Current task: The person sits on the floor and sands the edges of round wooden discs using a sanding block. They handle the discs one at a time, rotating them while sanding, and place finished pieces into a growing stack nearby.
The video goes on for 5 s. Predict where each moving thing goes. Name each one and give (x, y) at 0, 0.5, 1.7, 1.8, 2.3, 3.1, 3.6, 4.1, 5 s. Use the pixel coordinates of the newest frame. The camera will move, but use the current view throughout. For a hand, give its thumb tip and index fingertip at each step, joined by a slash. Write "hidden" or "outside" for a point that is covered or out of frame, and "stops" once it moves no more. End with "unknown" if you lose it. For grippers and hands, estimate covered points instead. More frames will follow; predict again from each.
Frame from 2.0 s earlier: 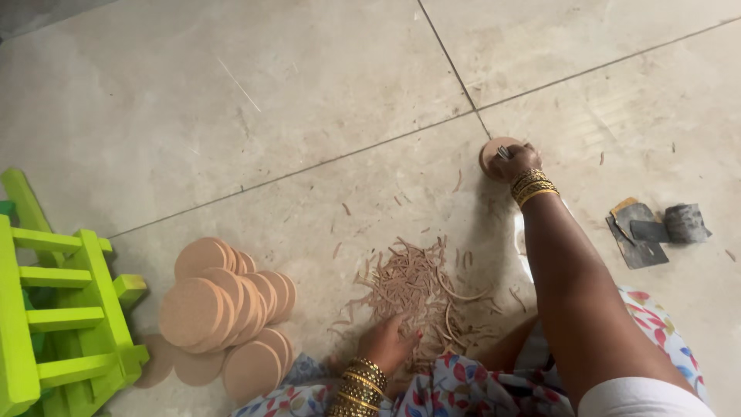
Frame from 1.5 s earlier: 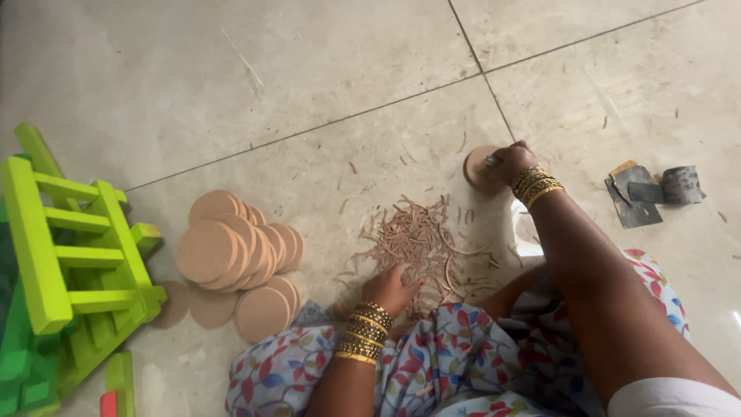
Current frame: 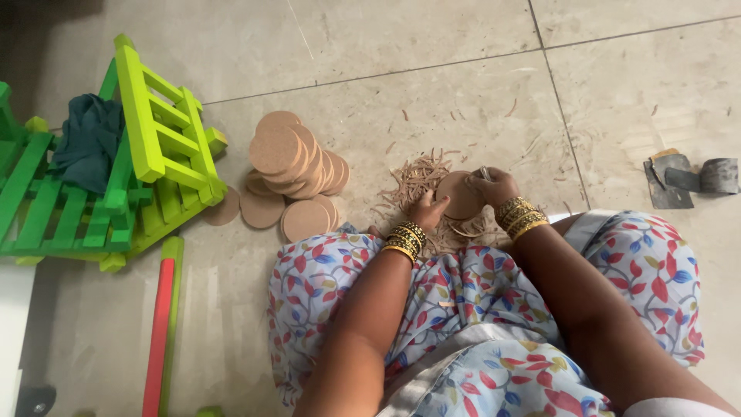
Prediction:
round wooden disc: (460, 195) (458, 206) (442, 239) (440, 244) (437, 243) (442, 253) (449, 255) (454, 266) (450, 271)
folded gray sandpaper: (482, 176) (503, 197) (471, 232) (469, 239) (464, 244) (469, 247) (479, 246) (476, 247) (468, 246)
left hand: (458, 189)/(435, 179) (437, 192)/(441, 191) (421, 212)/(430, 214) (424, 216)/(435, 221) (420, 213)/(421, 223) (434, 222)/(431, 228) (442, 224)/(440, 225) (452, 234)/(448, 233) (444, 236)/(431, 217)
right hand: (458, 173)/(460, 168) (500, 188)/(494, 186) (478, 216)/(458, 223) (465, 223)/(451, 232) (467, 229)/(450, 237) (466, 231)/(460, 252) (480, 227)/(465, 236) (472, 231)/(460, 240) (458, 251)/(457, 251)

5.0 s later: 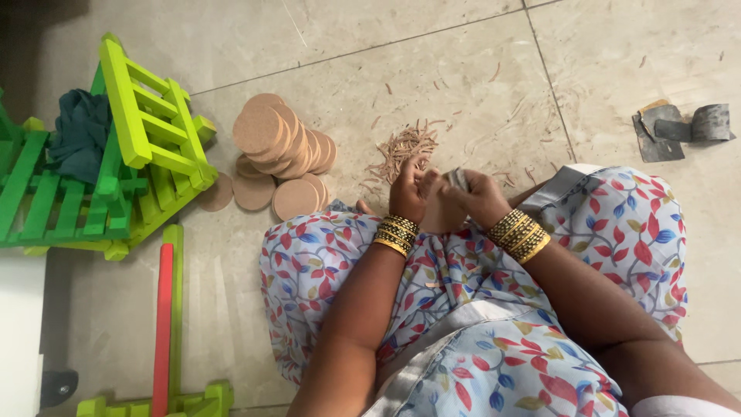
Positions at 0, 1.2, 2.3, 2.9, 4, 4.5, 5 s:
round wooden disc: (441, 206) (439, 201) (439, 189) (438, 202) (443, 212) (443, 218) (439, 210)
left hand: (432, 170)/(421, 157) (427, 166)/(422, 185) (403, 160)/(415, 174) (407, 163)/(418, 190) (430, 174)/(429, 186) (427, 178)/(423, 174) (411, 177)/(417, 199)
right hand: (448, 186)/(448, 188) (463, 170)/(449, 183) (461, 172)/(453, 175) (470, 167)/(452, 169) (451, 186)/(441, 193) (453, 198)/(449, 189) (460, 190)/(446, 198)

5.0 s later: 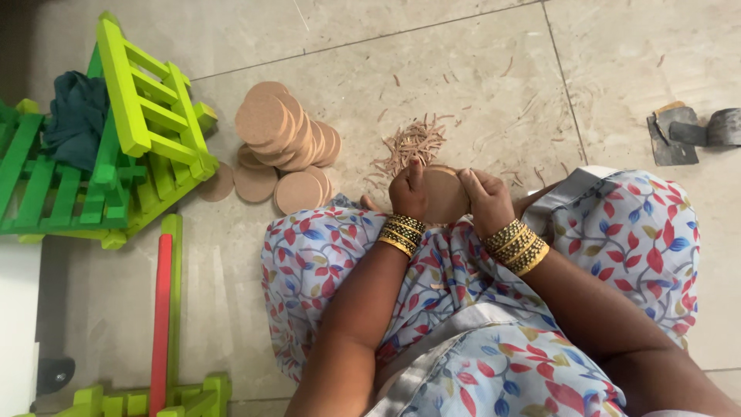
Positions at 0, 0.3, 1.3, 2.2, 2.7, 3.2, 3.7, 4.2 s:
round wooden disc: (443, 195) (442, 197) (448, 207) (431, 172) (431, 179) (422, 189) (425, 186) (430, 190)
folded gray sandpaper: (465, 178) (468, 183) (461, 186) (470, 181) (462, 182) (432, 180) (434, 181) (463, 175)
left hand: (416, 160)/(421, 184) (418, 160)/(423, 181) (444, 178)/(437, 187) (406, 165)/(412, 169) (414, 171)/(419, 174) (416, 179)/(420, 188) (416, 180)/(420, 186) (414, 184)/(418, 193)
right hand: (466, 174)/(451, 182) (475, 165)/(454, 171) (461, 182)/(454, 192) (477, 166)/(466, 166) (462, 170)/(450, 165) (423, 195)/(415, 181) (431, 196)/(426, 183) (467, 162)/(457, 168)

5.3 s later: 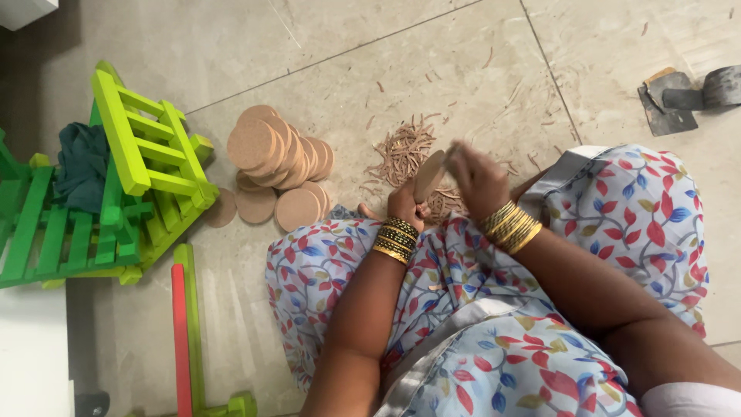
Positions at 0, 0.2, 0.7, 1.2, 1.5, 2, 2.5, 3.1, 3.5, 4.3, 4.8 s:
round wooden disc: (430, 175) (430, 176) (429, 177) (430, 174) (432, 173) (450, 186) (425, 175) (432, 179) (433, 174) (439, 175) (434, 181)
folded gray sandpaper: (453, 160) (456, 165) (445, 170) (427, 187) (454, 167) (478, 160) (484, 153) (455, 170) (433, 187) (459, 163) (446, 174)
left hand: (413, 174)/(422, 179) (412, 173)/(422, 178) (412, 176)/(421, 179) (408, 180)/(420, 182) (412, 177)/(421, 182) (432, 177)/(442, 178) (427, 176)/(415, 168) (437, 186)/(432, 175) stops
right hand: (453, 157)/(453, 149) (461, 157)/(465, 143) (447, 165)/(444, 161) (430, 187)/(430, 168) (448, 170)/(452, 155) (481, 142)/(472, 149) (497, 134)/(484, 142) (463, 156)/(461, 163) (437, 182)/(440, 176) (465, 154)/(466, 161) (445, 175)/(449, 172)

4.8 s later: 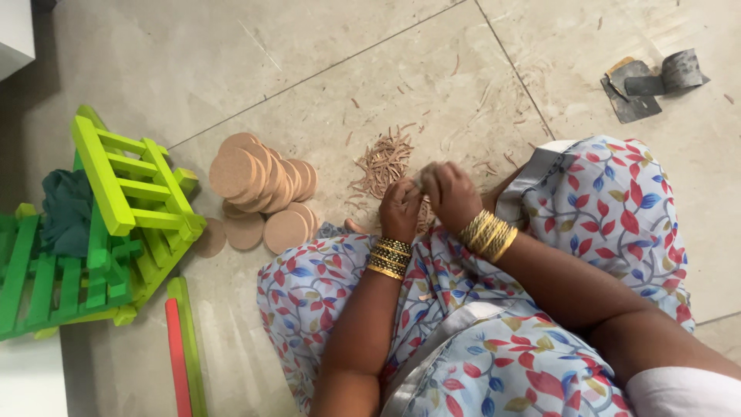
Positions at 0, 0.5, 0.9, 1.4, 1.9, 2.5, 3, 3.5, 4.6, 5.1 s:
round wooden disc: (418, 185) (424, 178) (422, 173) (429, 176) (426, 185) (424, 181) (421, 178) (431, 177) (431, 177) (422, 178)
folded gray sandpaper: (428, 177) (451, 161) (423, 180) (455, 159) (446, 158) (447, 162) (441, 155) (452, 152) (449, 147) (438, 155)
left hand: (420, 191)/(414, 181) (420, 195)/(415, 182) (412, 192)/(410, 178) (422, 195)/(416, 186) (426, 190)/(418, 179) (417, 180)/(396, 167) (425, 188)/(415, 172) (428, 190)/(424, 166) (425, 193)/(420, 172) (423, 191)/(416, 173)
right hand: (427, 178)/(431, 174) (449, 153)/(454, 158) (427, 177)/(426, 175) (455, 148)/(452, 159) (447, 151)/(448, 158) (436, 170)/(433, 159) (444, 164)/(441, 151) (448, 153)/(451, 144) (447, 150)/(442, 147) (441, 160)/(436, 154)

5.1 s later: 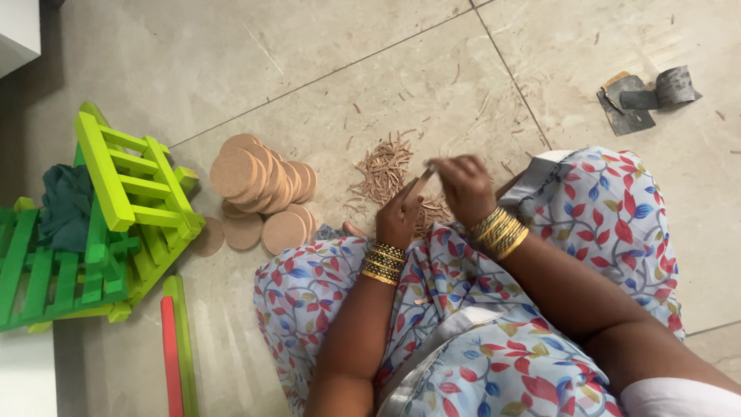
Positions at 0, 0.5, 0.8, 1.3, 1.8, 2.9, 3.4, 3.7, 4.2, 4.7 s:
round wooden disc: (418, 188) (399, 186) (407, 194) (403, 192) (405, 194) (417, 203) (419, 209) (419, 206) (425, 207) (418, 197)
folded gray sandpaper: (434, 166) (450, 168) (437, 181) (442, 169) (440, 182) (440, 186) (438, 180) (436, 176) (437, 175) (454, 162)
left hand: (418, 200)/(412, 183) (380, 185)/(387, 180) (381, 185)/(396, 179) (380, 183)/(391, 186) (382, 183)/(395, 183) (396, 191)/(412, 185) (398, 193)/(415, 188) (407, 193)/(409, 189) (422, 201)/(409, 200) (417, 192)/(402, 191)
right hand: (436, 171)/(432, 165) (456, 163)/(447, 164) (440, 170)/(429, 180) (443, 170)/(440, 162) (447, 167)/(433, 184) (437, 177)/(430, 192) (431, 189)/(425, 201) (437, 176)/(431, 188) (439, 171)/(433, 181) (456, 150)/(449, 162)

